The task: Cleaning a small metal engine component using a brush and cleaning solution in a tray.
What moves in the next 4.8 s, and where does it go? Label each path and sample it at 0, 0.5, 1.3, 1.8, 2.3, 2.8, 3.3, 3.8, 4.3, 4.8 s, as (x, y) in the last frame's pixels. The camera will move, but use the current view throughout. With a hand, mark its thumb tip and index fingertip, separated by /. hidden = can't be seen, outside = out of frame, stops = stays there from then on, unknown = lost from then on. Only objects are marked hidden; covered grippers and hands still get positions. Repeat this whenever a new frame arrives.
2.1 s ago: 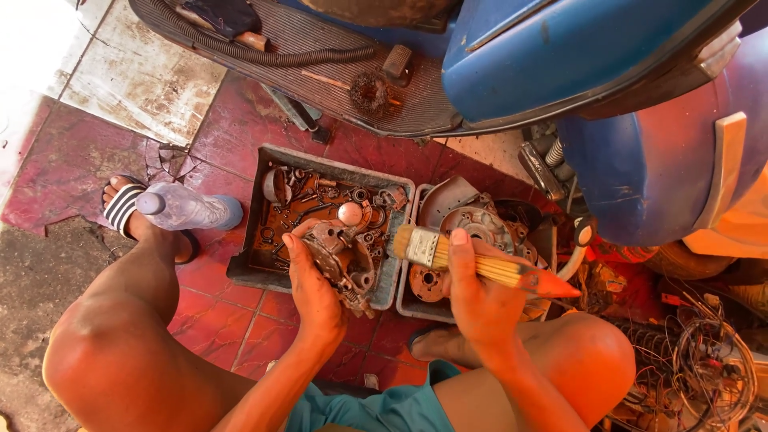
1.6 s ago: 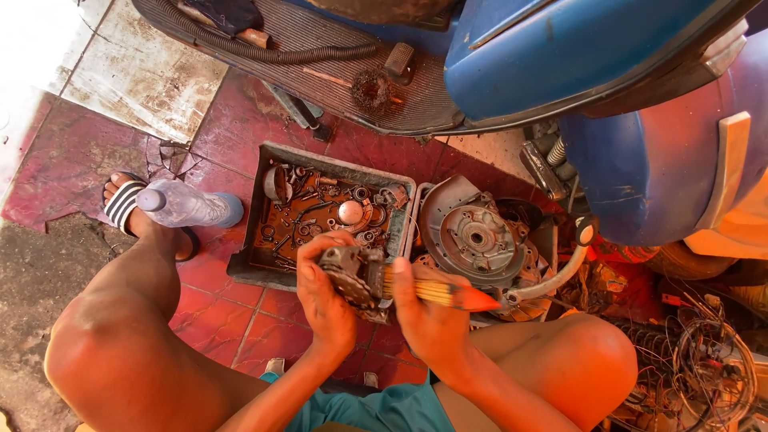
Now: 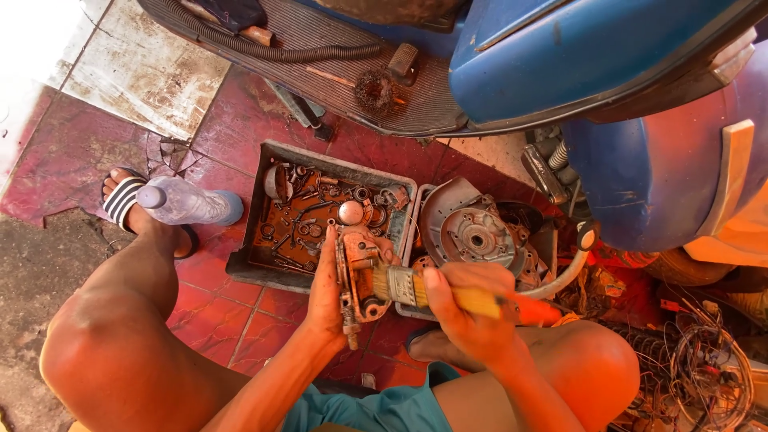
grey metal engine housing: (362, 276) (348, 282) (334, 275) (326, 267) (336, 272) (336, 269) (335, 270) (336, 279) (348, 278) (363, 281)
yellow paintbrush with red tip: (461, 298) (464, 296) (439, 317) (441, 321) (426, 345) (393, 372) (403, 366) (434, 370) (472, 294) (487, 301)
left hand: (328, 226)/(374, 244) (335, 227)/(361, 243) (313, 214)/(331, 229) (312, 243)/(322, 240) (321, 242)/(350, 228) (321, 236)/(348, 232) (324, 239)/(344, 230) (327, 239)/(349, 237) (326, 233)/(374, 237) (339, 240)/(372, 241)
right hand: (430, 272)/(452, 308) (439, 275)/(436, 300) (413, 290)/(416, 296) (415, 299)/(418, 315) (399, 326)/(402, 328) (375, 359)/(385, 349) (386, 350)/(393, 341) (407, 351)/(410, 343) (453, 266)/(446, 303) (472, 268)/(458, 306)

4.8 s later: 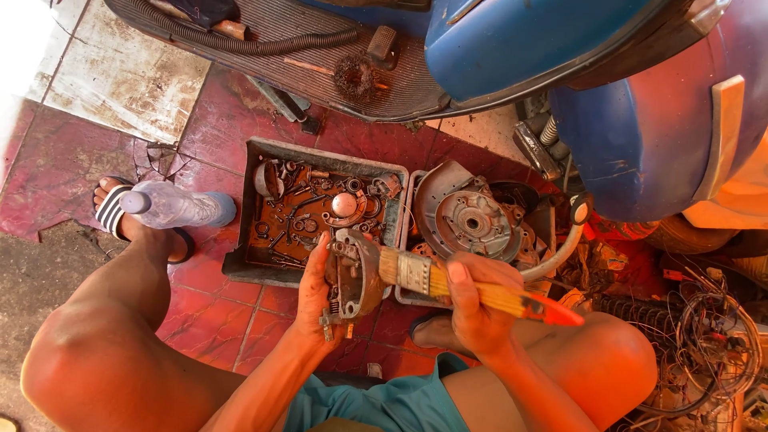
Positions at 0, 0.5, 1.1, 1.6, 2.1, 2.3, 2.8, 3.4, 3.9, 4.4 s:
grey metal engine housing: (353, 277) (363, 298) (367, 298) (368, 299) (361, 291) (353, 280) (346, 278) (340, 281) (347, 286) (359, 281)
yellow paintbrush with red tip: (475, 289) (471, 308) (437, 361) (437, 341) (472, 314) (408, 365) (411, 361) (421, 362) (435, 327) (469, 305)
left hand: (325, 237)/(360, 236) (340, 258)/(362, 245) (360, 247)/(394, 262) (356, 258)/(380, 260) (351, 247)/(372, 261) (335, 248)/(357, 244) (329, 248)/(366, 241) (320, 250)/(373, 237) (335, 258)/(377, 239) (337, 246)/(367, 238)
right hand: (458, 256)/(447, 296) (449, 288)/(452, 312) (425, 350)/(433, 343) (417, 305)/(432, 315) (446, 291)/(440, 304) (386, 344)/(409, 340) (394, 348)/(402, 334) (404, 346)/(411, 337) (416, 307)/(421, 305) (442, 279)/(440, 278)

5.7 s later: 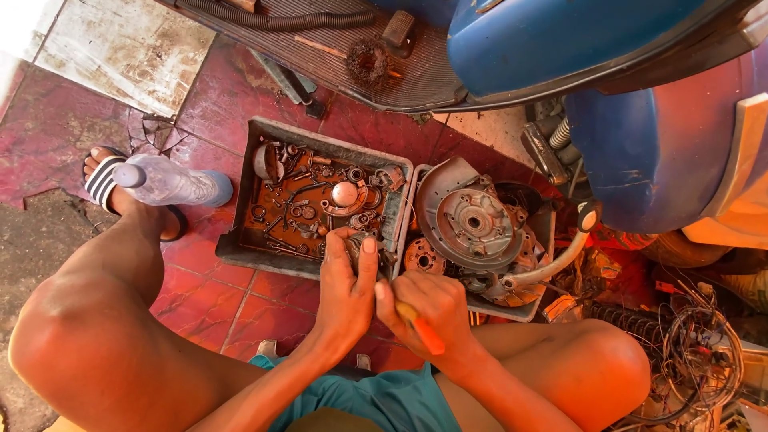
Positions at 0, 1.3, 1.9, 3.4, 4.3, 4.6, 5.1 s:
grey metal engine housing: (360, 257) (374, 271) (371, 267) (369, 268) (363, 272) (370, 275) (373, 274)
yellow paintbrush with red tip: (408, 314) (425, 302) (430, 298) (435, 294) (440, 295) (415, 323) (413, 324)
left hand: (372, 246)/(359, 236) (347, 243)/(376, 252) (340, 239)/(366, 247) (343, 237)/(344, 226) (342, 252)/(339, 228) (346, 255)/(349, 237) (354, 261)/(353, 238)
right hand: (385, 281)/(399, 302) (393, 273)/(404, 303) (399, 278)/(417, 306) (402, 277)/(423, 308) (412, 269)/(430, 300) (393, 283)/(405, 307) (392, 289)/(408, 310)

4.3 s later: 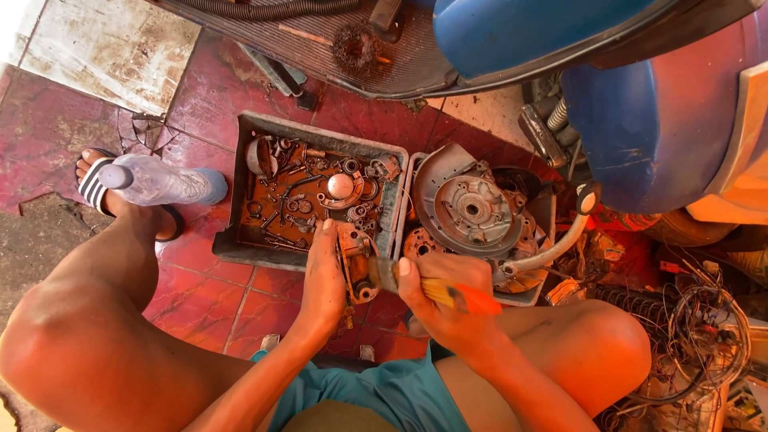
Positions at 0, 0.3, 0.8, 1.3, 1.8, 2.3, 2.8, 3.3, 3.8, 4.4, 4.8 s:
grey metal engine housing: (358, 266) (365, 269) (368, 268) (370, 261) (374, 287) (390, 308) (401, 311) (403, 304) (401, 310) (393, 317) (382, 311)
yellow paintbrush with red tip: (432, 288) (408, 317) (406, 318) (385, 323) (477, 261) (479, 248) (488, 247) (491, 257) (485, 265) (495, 263) (480, 266)
left hand: (335, 247)/(332, 223) (340, 250)/(343, 232) (349, 256)/(347, 233) (352, 235)/(362, 250) (355, 240)/(380, 238) (381, 259)/(407, 251) (410, 314)/(417, 248) (422, 343)/(409, 229) (428, 335)/(404, 227) (377, 281)/(419, 235) (360, 256)/(417, 228)
right hand: (403, 263)/(423, 294) (384, 278)/(398, 301) (384, 283)/(401, 304) (367, 295)/(389, 312) (459, 234)/(452, 286) (463, 232)/(460, 266) (475, 233)/(466, 248) (468, 238)/(461, 270) (463, 246)/(455, 275) (489, 238)/(476, 267) (462, 246)/(447, 263)

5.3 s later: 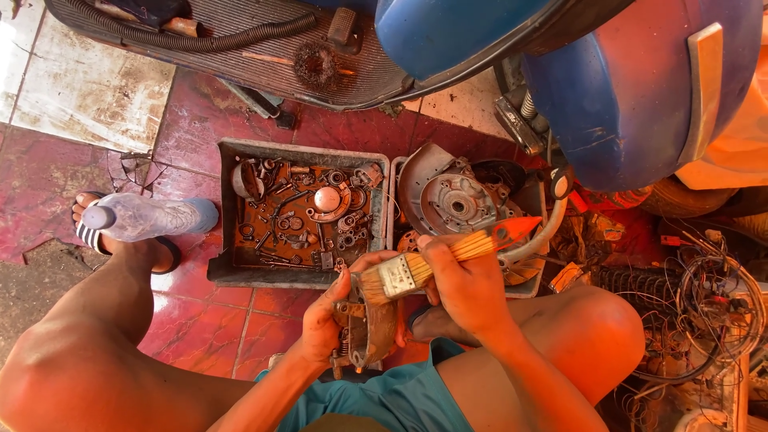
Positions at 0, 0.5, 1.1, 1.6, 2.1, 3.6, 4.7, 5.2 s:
grey metal engine housing: (367, 322) (363, 321) (358, 310) (358, 298) (354, 294) (362, 304) (360, 305) (355, 291)
yellow paintbrush with red tip: (449, 257) (453, 262) (458, 297) (424, 373) (423, 383) (428, 381) (447, 317) (420, 351)
left hand: (346, 273)/(397, 254) (345, 271)/(400, 243) (343, 258)/(399, 237) (339, 247)/(390, 234) (334, 243)/(383, 236) (343, 250)/(387, 242) (346, 252)/(378, 261) (335, 249)/(378, 243)
right hand: (428, 242)/(424, 270) (430, 249)/(420, 269) (425, 274)/(437, 302) (396, 347)/(410, 349) (388, 364)/(405, 365) (398, 368)/(409, 361) (416, 281)/(423, 292) (386, 335)/(392, 339)

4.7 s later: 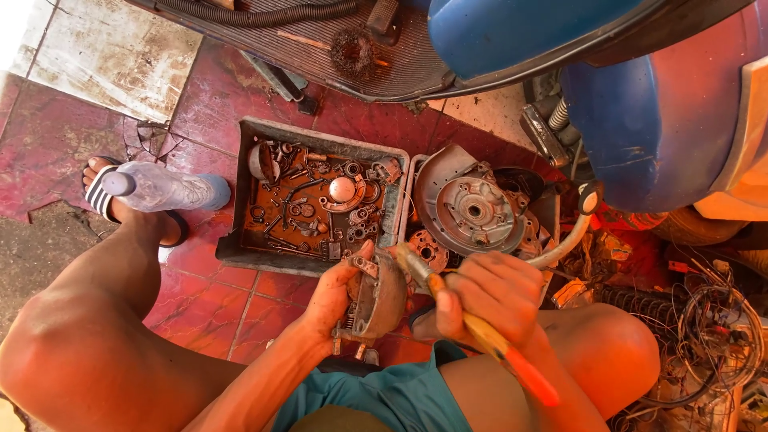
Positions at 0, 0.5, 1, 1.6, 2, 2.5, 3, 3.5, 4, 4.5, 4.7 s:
grey metal engine housing: (373, 300) (370, 286) (368, 282) (375, 297) (366, 293) (365, 297) (362, 295) (357, 298) (349, 301) (353, 315) (350, 319)
yellow paintbrush with red tip: (472, 322) (442, 354) (394, 379) (471, 300) (385, 389) (437, 351) (482, 317) (480, 327) (416, 392) (479, 329) (478, 307)
left hand: (364, 246)/(395, 257) (353, 242)/(396, 239) (350, 251)/(389, 238) (361, 253)/(386, 252) (349, 244)/(391, 245) (357, 242)/(401, 242) (350, 241)/(403, 240) (348, 244)/(408, 247) (343, 245)/(417, 247) (351, 251)/(408, 262) (352, 251)/(414, 264)
right hand: (443, 283)/(448, 293) (409, 334)/(413, 339) (382, 374)/(394, 359) (444, 272)/(446, 287) (381, 409)/(398, 390) (422, 325)/(430, 323) (453, 292)/(451, 304) (458, 309)/(442, 319) (418, 420)/(421, 384) (453, 301)/(448, 302) (458, 283)/(451, 305)

